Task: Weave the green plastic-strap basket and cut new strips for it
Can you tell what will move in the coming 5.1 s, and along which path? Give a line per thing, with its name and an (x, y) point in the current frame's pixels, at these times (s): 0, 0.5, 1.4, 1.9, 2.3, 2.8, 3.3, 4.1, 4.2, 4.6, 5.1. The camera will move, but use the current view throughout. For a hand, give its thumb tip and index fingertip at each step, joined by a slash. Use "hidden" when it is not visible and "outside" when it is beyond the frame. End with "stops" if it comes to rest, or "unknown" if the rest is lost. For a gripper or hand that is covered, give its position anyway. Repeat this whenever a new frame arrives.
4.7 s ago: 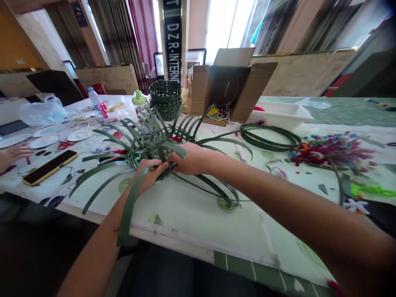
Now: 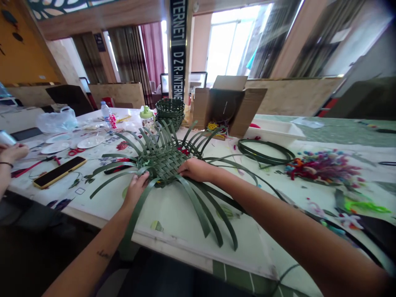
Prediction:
unfinished green plastic-strap basket: (162, 162) (176, 159) (182, 156) (183, 155) (183, 156) (182, 157) (177, 155) stops
right hand: (182, 176)/(183, 181) (182, 179)/(183, 183) (184, 175)/(183, 179) (187, 174)/(186, 180) (187, 175)/(190, 180) (186, 174)/(187, 179) (187, 171)/(188, 175) (182, 194)/(178, 198) (180, 198)/(179, 202) (189, 178)/(181, 177) (187, 199)/(172, 174)

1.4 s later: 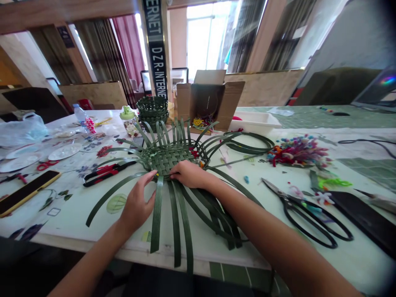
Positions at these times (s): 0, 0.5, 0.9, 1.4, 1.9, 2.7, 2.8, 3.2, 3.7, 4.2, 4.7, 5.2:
left hand: (157, 191)/(154, 175) (161, 178)/(165, 176) (156, 180)/(159, 179) (160, 180)/(165, 176) (161, 176)/(164, 174) (158, 179)/(165, 177) (159, 180)/(165, 178) (153, 181)/(166, 180) (152, 184)/(164, 181) stops
right hand: (172, 177)/(171, 181) (175, 176)/(175, 182) (175, 177)/(179, 182) (174, 176)/(175, 181) (175, 173)/(176, 176) (171, 200)/(167, 204) (169, 204)/(169, 208) (176, 181)/(168, 181) (177, 204)/(159, 179) (181, 203)/(164, 187) (171, 209)/(161, 181) (178, 202)/(166, 192)

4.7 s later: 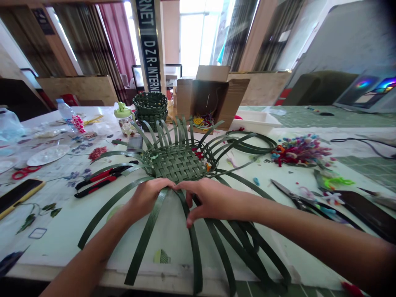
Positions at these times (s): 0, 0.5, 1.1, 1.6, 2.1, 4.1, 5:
unfinished green plastic-strap basket: (174, 163) (175, 163) (173, 164) (171, 163) (170, 164) (179, 156) (178, 161)
left hand: (160, 190)/(175, 190) (158, 191)/(173, 190) (160, 190)/(173, 191) (167, 190)/(176, 185) (171, 185)/(176, 183) (172, 182)/(170, 184) (175, 188)/(177, 189)
right hand: (189, 225)/(172, 190) (193, 214)/(179, 202) (198, 204)/(182, 198) (194, 189)/(185, 189) (197, 195)/(186, 190) (160, 187)/(160, 188) (202, 181)/(198, 184)

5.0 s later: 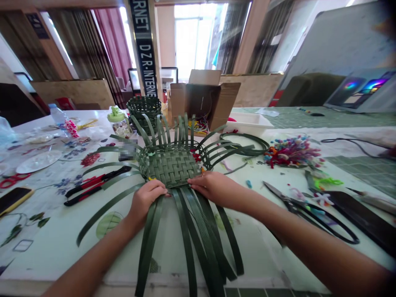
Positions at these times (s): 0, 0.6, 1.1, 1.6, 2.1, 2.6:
right hand: (193, 186)/(190, 189) (187, 175)/(190, 174) (200, 175)/(202, 180) (194, 174)/(193, 178) (173, 175)/(175, 178) (168, 160)/(169, 162)

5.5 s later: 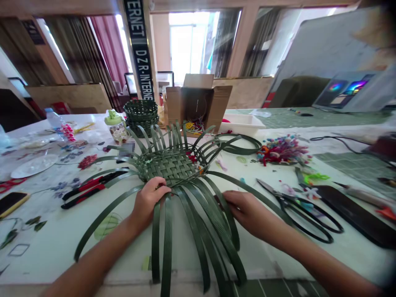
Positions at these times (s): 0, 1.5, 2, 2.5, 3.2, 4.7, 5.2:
left hand: (165, 193)/(171, 192) (166, 188)/(169, 187) (163, 187)/(169, 185) (162, 186)/(169, 182) (162, 174)/(161, 180) unknown
right hand: (225, 202)/(223, 214) (178, 183)/(181, 185) (177, 184)/(184, 185) (174, 182)/(183, 183) (176, 176)/(180, 182) (186, 199)/(175, 187) (185, 171)/(180, 167)

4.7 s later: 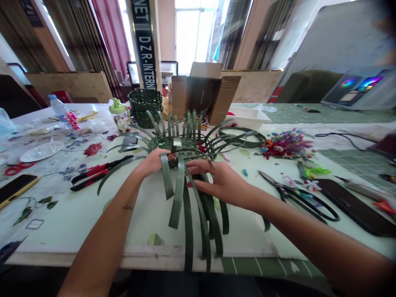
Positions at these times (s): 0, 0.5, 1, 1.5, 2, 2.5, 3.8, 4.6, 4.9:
right hand: (193, 183)/(183, 172) (193, 157)/(188, 154) (203, 153)/(200, 156) (204, 155)/(200, 159) (226, 168)/(210, 168) (238, 132)/(222, 140) (196, 164)/(192, 166) (186, 159)/(187, 162) (188, 175)/(185, 172)

